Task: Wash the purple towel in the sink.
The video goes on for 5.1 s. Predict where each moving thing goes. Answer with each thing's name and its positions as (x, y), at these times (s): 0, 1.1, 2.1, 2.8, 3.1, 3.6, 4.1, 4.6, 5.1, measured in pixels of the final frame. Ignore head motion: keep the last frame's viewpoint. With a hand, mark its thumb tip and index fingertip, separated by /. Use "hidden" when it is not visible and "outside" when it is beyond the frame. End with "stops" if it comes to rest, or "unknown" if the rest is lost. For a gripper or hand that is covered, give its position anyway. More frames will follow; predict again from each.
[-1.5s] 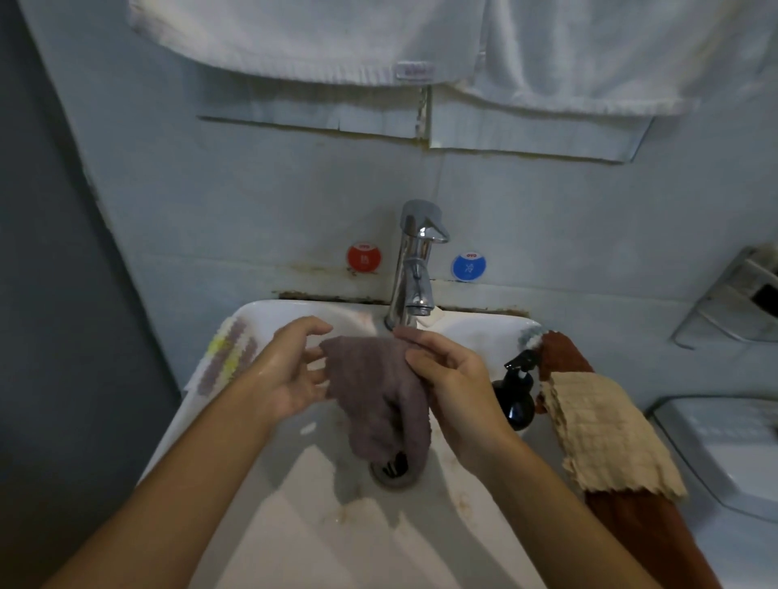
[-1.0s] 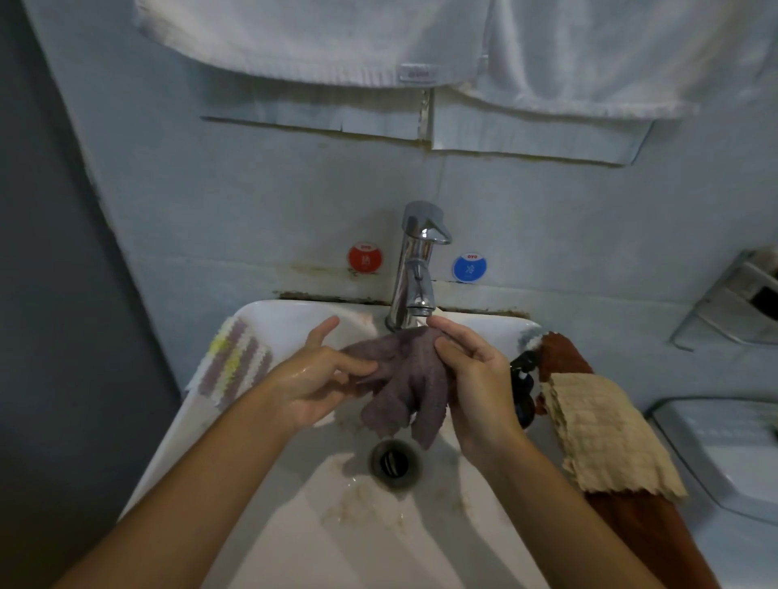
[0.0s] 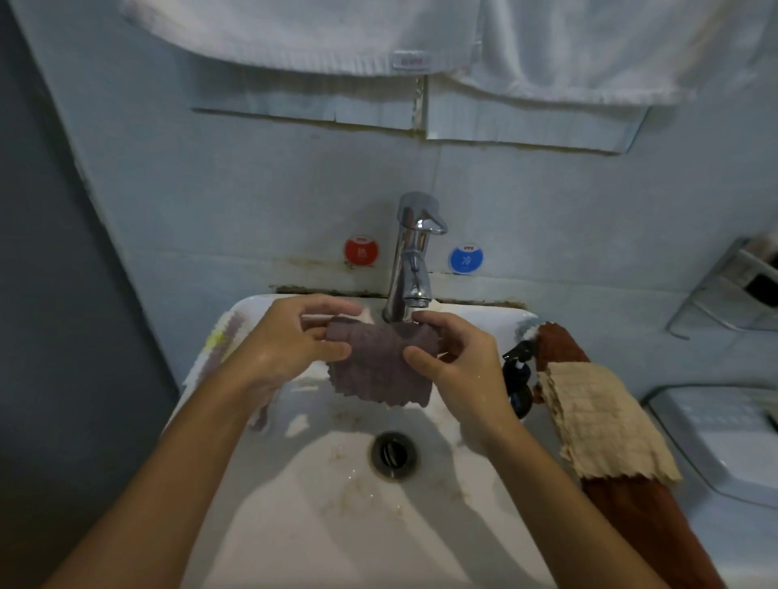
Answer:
purple towel: (379, 361) (376, 381) (379, 358) (377, 377) (381, 379) (387, 395) (393, 402) (396, 387) (398, 395)
left hand: (350, 354)/(361, 314) (351, 326)/(355, 329) (322, 337)/(339, 336) (370, 354)/(378, 319) (378, 357)/(385, 333) (362, 398)/(399, 366) (367, 425)/(382, 428) (360, 395)/(379, 369) (370, 425)/(386, 432)
right hand: (409, 347)/(412, 313) (407, 335)/(402, 346) (432, 361)/(425, 358) (388, 416)/(372, 406) (373, 416)/(392, 419) (365, 443)/(396, 409) (395, 411)/(402, 405) (380, 419)/(392, 419) (403, 413)/(410, 409)

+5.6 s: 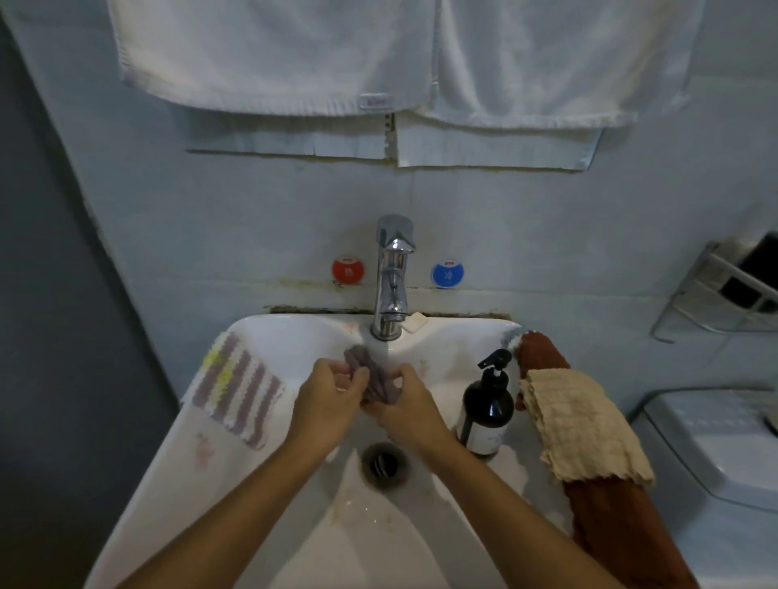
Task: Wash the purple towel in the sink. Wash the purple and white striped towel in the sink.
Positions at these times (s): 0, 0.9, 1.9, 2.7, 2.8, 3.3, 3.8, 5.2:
purple towel: (376, 378) (357, 375) (568, 455) (564, 372) stops
purple and white striped towel: (236, 389) (236, 389) (236, 389) (236, 389) (236, 389) (236, 389) (236, 389) (388, 395)
left hand: (362, 368)/(350, 368) (327, 366)/(330, 344) (353, 376)/(366, 360) (363, 383)/(383, 391) (364, 384)/(384, 394) (365, 388)/(379, 393) (185, 325)/(197, 322) (360, 360)/(379, 339)
right hand: (356, 399)/(380, 383) (380, 366)/(369, 371) (572, 382)/(559, 373) (568, 331)/(585, 337) (568, 334)/(592, 328) (557, 330)/(572, 338) (257, 410)/(268, 431) (419, 345)/(418, 339)

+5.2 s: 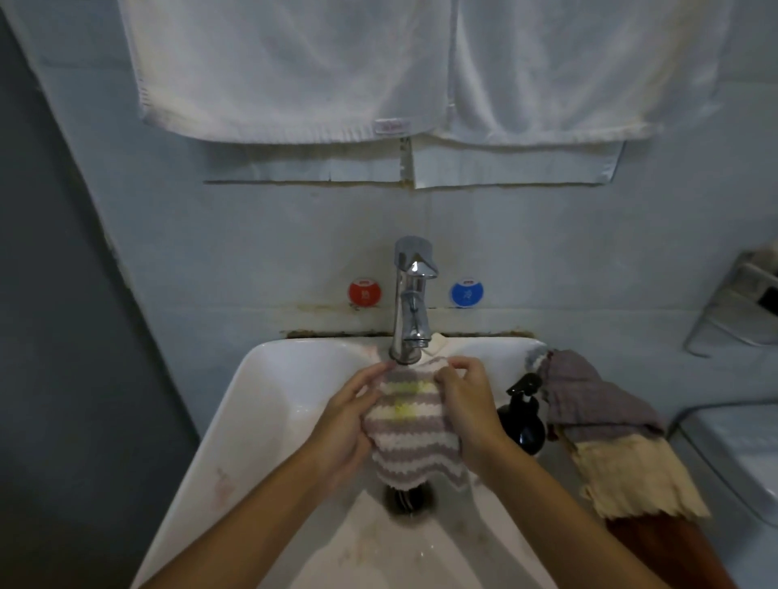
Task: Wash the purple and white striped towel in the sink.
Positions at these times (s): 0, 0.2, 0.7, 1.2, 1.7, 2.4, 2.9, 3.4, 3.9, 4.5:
purple and white striped towel: (412, 424) (407, 429) (404, 416) (421, 424) (401, 426) (467, 450) (500, 438) (462, 439) (366, 426) (376, 420)
left hand: (381, 387)/(400, 364) (401, 387)/(410, 369) (413, 412)/(396, 352) (431, 415)/(414, 358) (399, 425)/(407, 363) (479, 447)/(472, 386) (525, 427)/(500, 368) (475, 432)/(468, 372) (357, 399)/(383, 348) (351, 407)/(370, 387)
right hand: (442, 369)/(440, 362) (446, 366)/(440, 350) (423, 277)/(428, 243) (420, 243)/(423, 241) (424, 242)/(425, 237) (495, 330)/(493, 339) (497, 332)/(496, 340) (515, 318)/(512, 327) (400, 361)/(401, 396) (429, 359)/(412, 364)

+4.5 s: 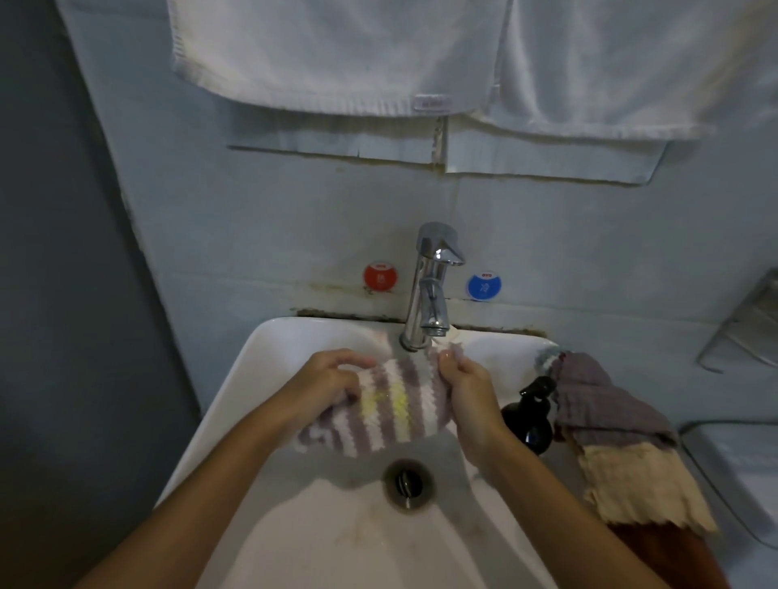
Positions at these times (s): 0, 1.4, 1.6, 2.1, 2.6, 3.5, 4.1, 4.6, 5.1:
purple and white striped towel: (383, 406) (422, 390) (422, 390) (422, 391) (395, 394) (422, 388) (425, 388) (395, 381) (426, 379)
left hand: (360, 390)/(380, 372) (408, 378)/(425, 396) (391, 371)/(407, 391) (404, 374)/(424, 388) (392, 371)/(408, 390) (406, 370)/(423, 387) (407, 373)/(422, 394) (407, 374)/(416, 390) (411, 370)/(430, 390)
right hand: (442, 349)/(423, 353) (402, 383)/(399, 385) (398, 382)/(385, 399) (421, 375)/(408, 389) (403, 372)/(382, 389) (404, 377)/(396, 388) (402, 375)/(396, 381) (409, 364)/(394, 383) (413, 371)/(406, 381)

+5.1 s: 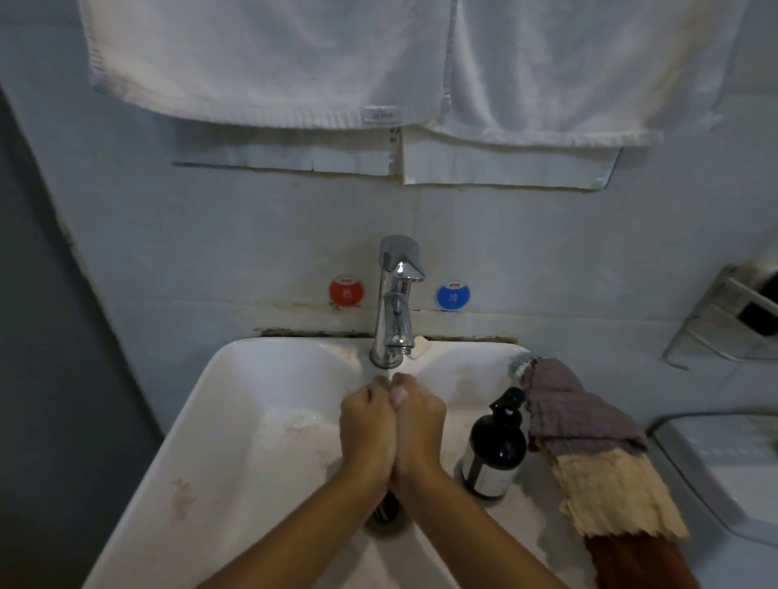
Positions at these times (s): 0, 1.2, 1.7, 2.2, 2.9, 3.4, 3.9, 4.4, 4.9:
purple and white striped towel: (396, 397) (371, 437) (386, 432) (388, 436) (392, 490) (393, 479) (386, 481) (388, 499) (384, 490)
left hand: (381, 388)/(401, 408) (366, 355)/(362, 384) (328, 358)/(328, 374) (367, 368)/(389, 389) (383, 392)/(401, 416) (382, 386)/(402, 406) (374, 391)/(391, 412) (391, 393)/(405, 412) (378, 398)/(392, 417)
right hand: (382, 389)/(375, 401) (380, 380)/(362, 401) (396, 372)/(380, 382) (399, 366)/(376, 400) (393, 387)/(374, 405) (392, 387)/(380, 412) (388, 394)/(369, 417) (381, 397)/(368, 421) (375, 394)/(361, 408)

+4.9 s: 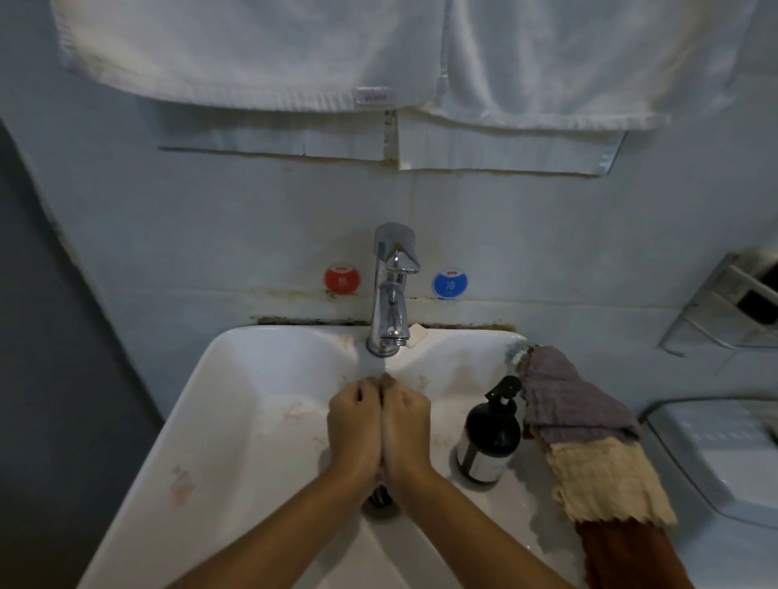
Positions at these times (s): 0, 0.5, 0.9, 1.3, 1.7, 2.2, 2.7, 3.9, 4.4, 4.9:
purple and white striped towel: (379, 476) (379, 473) (382, 464) (382, 466) (383, 468) (384, 472) (379, 423) (382, 400) (388, 409) (383, 407)
left hand: (373, 386)/(388, 405) (371, 378)/(387, 390) (366, 381)/(381, 397) (382, 384)/(393, 402) (376, 367)/(392, 397) (374, 376)/(395, 398) (378, 346)/(385, 363) (359, 376)/(332, 398) (372, 372)/(394, 385) (369, 381)/(387, 398)
right hand: (371, 383)/(357, 396) (377, 376)/(358, 402) (372, 377)/(359, 404) (380, 381)/(366, 401) (373, 386)/(352, 411) (394, 373)/(375, 401) (417, 374)/(422, 401) (455, 368)/(432, 361) unknown

